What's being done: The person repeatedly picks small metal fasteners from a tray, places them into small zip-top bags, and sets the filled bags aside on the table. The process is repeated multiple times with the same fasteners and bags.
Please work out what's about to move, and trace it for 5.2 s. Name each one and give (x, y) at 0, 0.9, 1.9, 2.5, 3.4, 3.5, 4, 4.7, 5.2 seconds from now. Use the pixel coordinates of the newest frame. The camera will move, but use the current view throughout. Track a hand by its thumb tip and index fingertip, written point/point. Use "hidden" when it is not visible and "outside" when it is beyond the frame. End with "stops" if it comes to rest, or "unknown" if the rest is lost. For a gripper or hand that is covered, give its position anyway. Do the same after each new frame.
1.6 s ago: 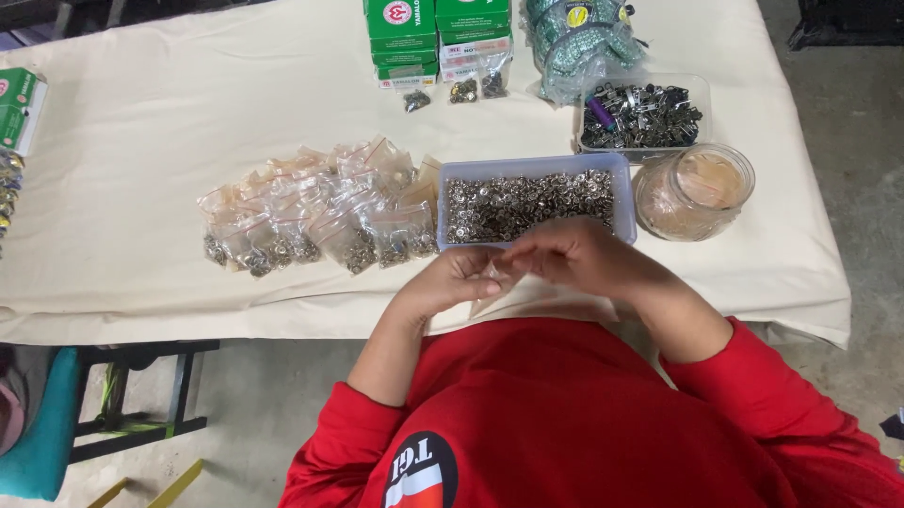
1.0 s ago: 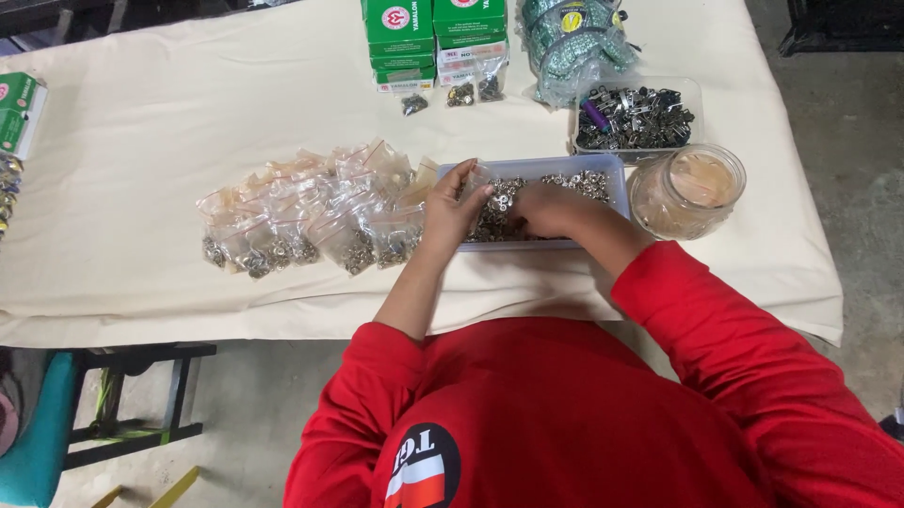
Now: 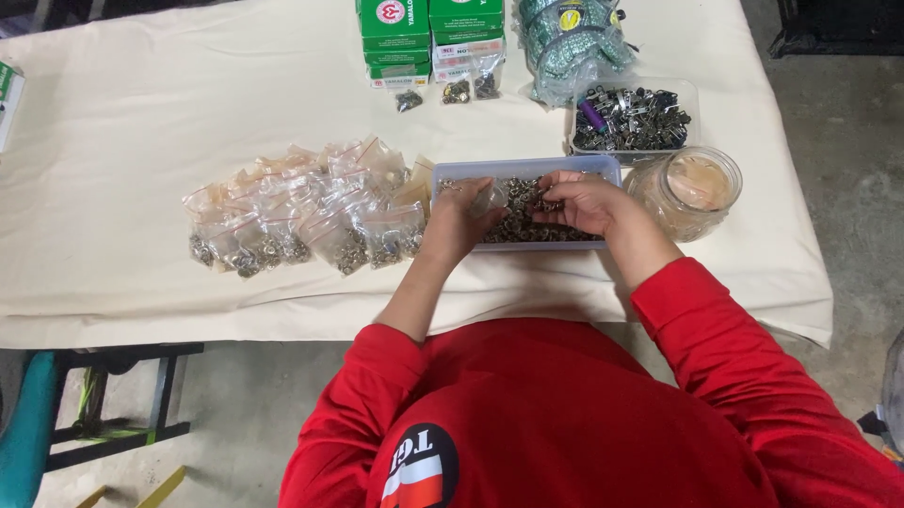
handful of small metal fasteners: (548, 202) (526, 183) (526, 183) (517, 185) (526, 187) (531, 184) (516, 185) (517, 181) (528, 182)
right hand: (544, 198)/(540, 185) (523, 191)/(514, 180) (520, 179)/(511, 167) (516, 195)/(500, 183) (521, 178)/(508, 169) (528, 176)/(514, 165) (519, 194)/(502, 182) (515, 189)/(498, 178) (525, 177)/(510, 167)

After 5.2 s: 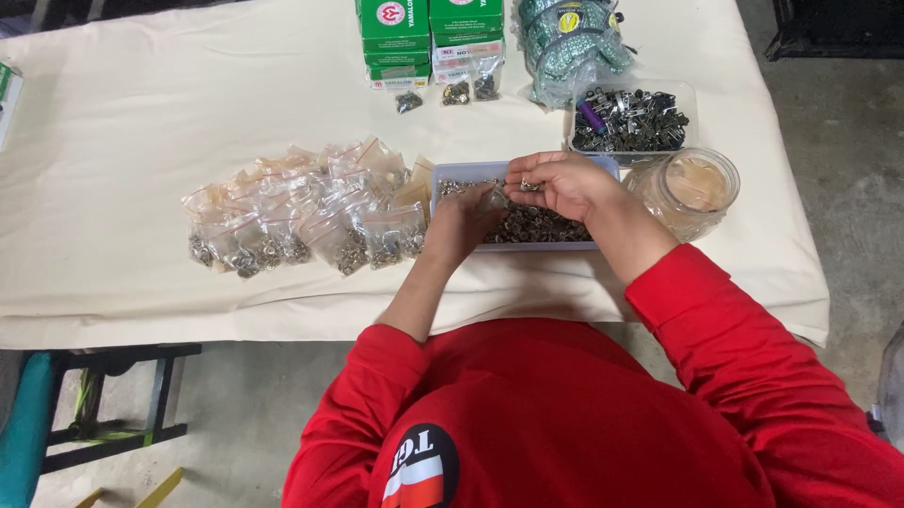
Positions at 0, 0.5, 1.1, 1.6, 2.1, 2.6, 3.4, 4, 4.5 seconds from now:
handful of small metal fasteners: (527, 183) (515, 180) (510, 185) (503, 189) (512, 184) (517, 183) hidden hidden hidden
right hand: (524, 178)/(509, 168) (512, 187)/(499, 175) (513, 188)/(497, 179) (513, 190)/(499, 178) (518, 189)/(502, 174) (524, 181)/(507, 169) (514, 136)/(476, 141) (515, 237)/(520, 215) (540, 196)/(536, 185)

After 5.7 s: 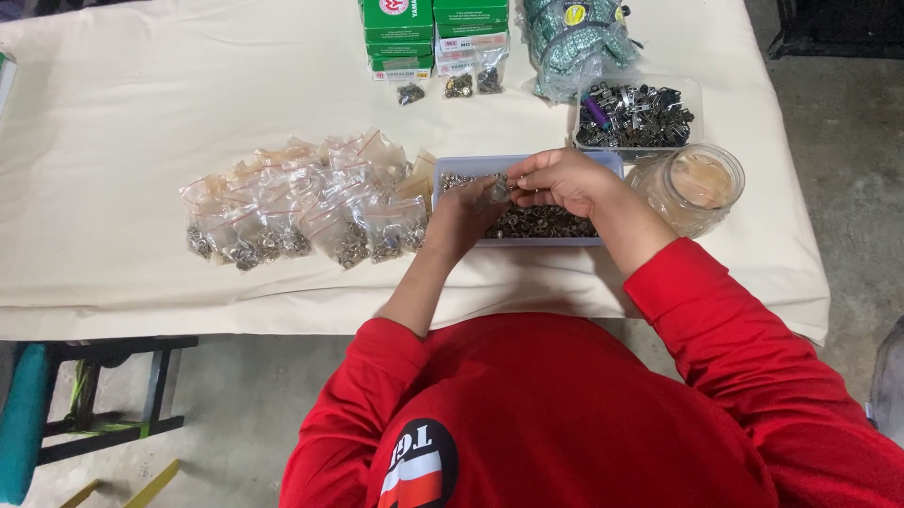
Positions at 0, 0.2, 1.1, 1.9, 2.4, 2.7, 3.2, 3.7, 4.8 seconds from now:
handful of small metal fasteners: (525, 188) (528, 187) (520, 180) (522, 174) (516, 179) (514, 178) (508, 178) (510, 183) hidden
right hand: (520, 185)/(511, 174) (519, 181)/(511, 170) (526, 179)/(513, 169) (525, 181)/(508, 169) (522, 185)/(503, 172) (517, 180)/(502, 167) (519, 182)/(498, 168) (519, 179)/(497, 162) (537, 217)/(539, 203)

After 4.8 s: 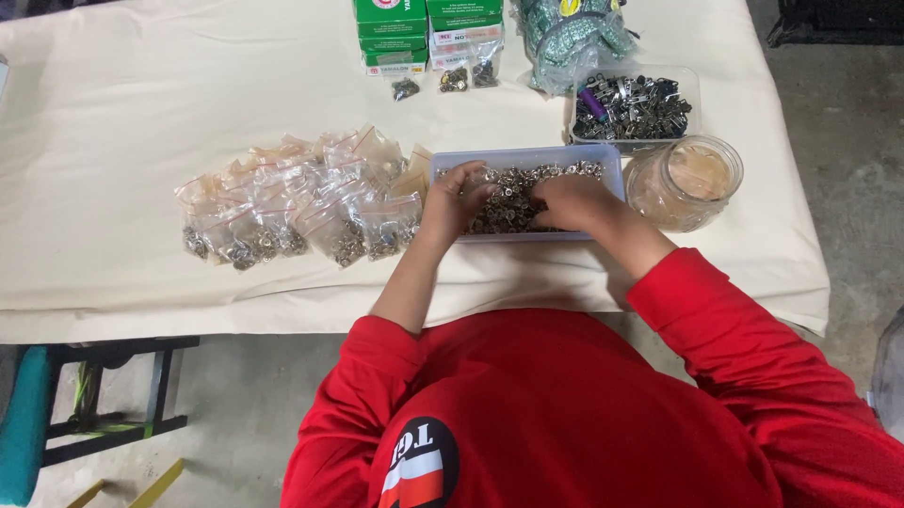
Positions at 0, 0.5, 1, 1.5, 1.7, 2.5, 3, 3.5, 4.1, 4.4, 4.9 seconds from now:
small clear zip-top bag: (475, 186) (478, 181) (499, 192) (502, 190) (501, 189) (500, 188) (502, 189) (499, 190) (504, 175) (489, 195) (283, 224)
handful of small metal fasteners: hidden (535, 198) (520, 175) (522, 173) (522, 172) (514, 173) hidden hidden hidden hidden hidden
left hand: (501, 193)/(489, 166) (486, 183)/(479, 156) (503, 205)/(504, 171) (508, 212)/(505, 175) (508, 210)/(505, 173) (507, 211)/(505, 174) (501, 216)/(515, 184) (513, 210)/(504, 165) (511, 208)/(515, 181) (518, 197)/(520, 189) (282, 242)/(286, 222)
right hand: (536, 212)/(537, 198) (535, 203)/(525, 193) (527, 182)/(516, 169) (523, 181)/(512, 168) (520, 180)/(511, 168) (526, 172)/(515, 163) (522, 171)/(508, 169) (514, 188)/(508, 190) (502, 174)/(495, 131) (510, 186)/(509, 188) (585, 205)/(575, 191)

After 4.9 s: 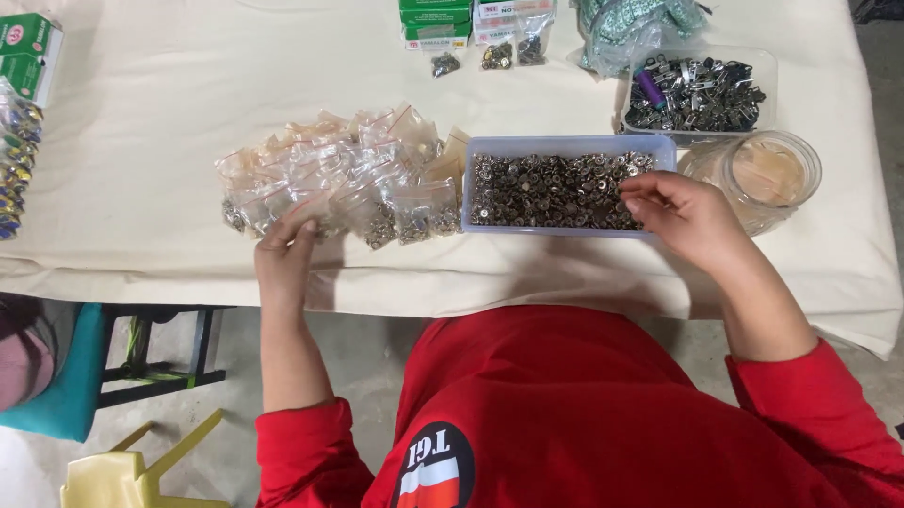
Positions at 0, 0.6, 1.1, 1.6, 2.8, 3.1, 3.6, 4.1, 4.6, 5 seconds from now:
small clear zip-top bag: hidden hidden (780, 174) (778, 164) (548, 223) (551, 221) (555, 238) (557, 259) (539, 287) (552, 278)
left hand: (313, 227)/(317, 207) (338, 246)/(291, 211) (327, 232)/(280, 202) (313, 235)/(263, 219) (533, 218)/(546, 213) (527, 226)/(537, 218) (550, 241)/(541, 232) (580, 273)/(573, 253) (568, 256)/(577, 260) (569, 277)/(588, 249)
right hand: (632, 205)/(622, 189) (711, 209)/(701, 187) (805, 168)/(788, 161) (816, 164)/(805, 173) (597, 228)/(584, 229) (582, 228)/(578, 231) (575, 246)/(565, 226) (579, 258)/(572, 255) (568, 281)/(559, 275) (552, 277)/(542, 274)

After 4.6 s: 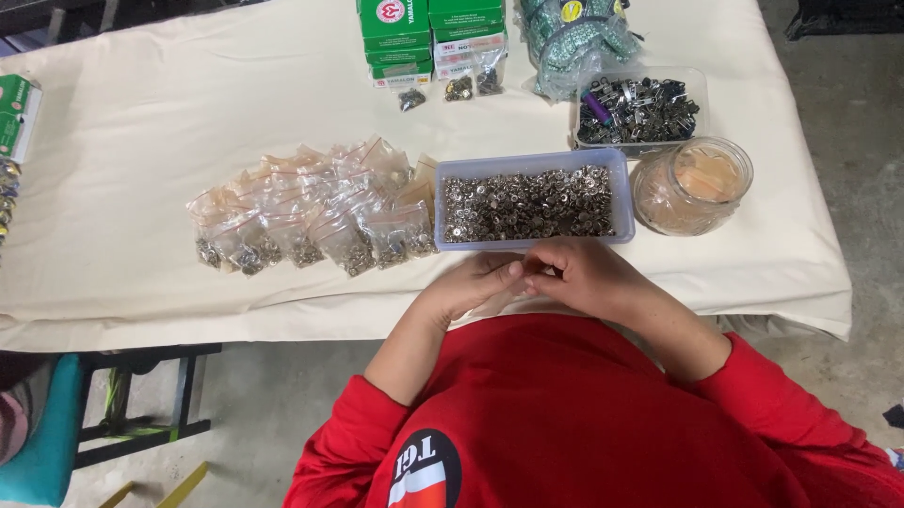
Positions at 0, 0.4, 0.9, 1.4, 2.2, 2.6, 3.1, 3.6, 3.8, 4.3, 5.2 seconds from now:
small clear zip-top bag: (506, 291) (516, 281) (513, 279) (464, 182) (485, 196) stops
handful of small metal fasteners: hidden hidden hidden hidden hidden (548, 200) (533, 185) (516, 187) (524, 184) (511, 178) (503, 183)
left hand: (528, 259)/(539, 264) (529, 276)/(547, 252) (524, 309)/(536, 267) (481, 191)/(465, 158) (504, 211)/(488, 167) (505, 212)/(494, 174) (506, 211)/(491, 178) (508, 209)/(496, 184) stops
right hand: (532, 283)/(523, 278) (516, 280)/(507, 279) (502, 309)/(518, 309) (496, 229)/(474, 216) (529, 221)/(526, 203) (543, 199)/(537, 184) (532, 179)/(526, 166) (512, 188)/(502, 178) (515, 176)/(505, 165) (510, 185)/(503, 172) (507, 189)/(497, 178)

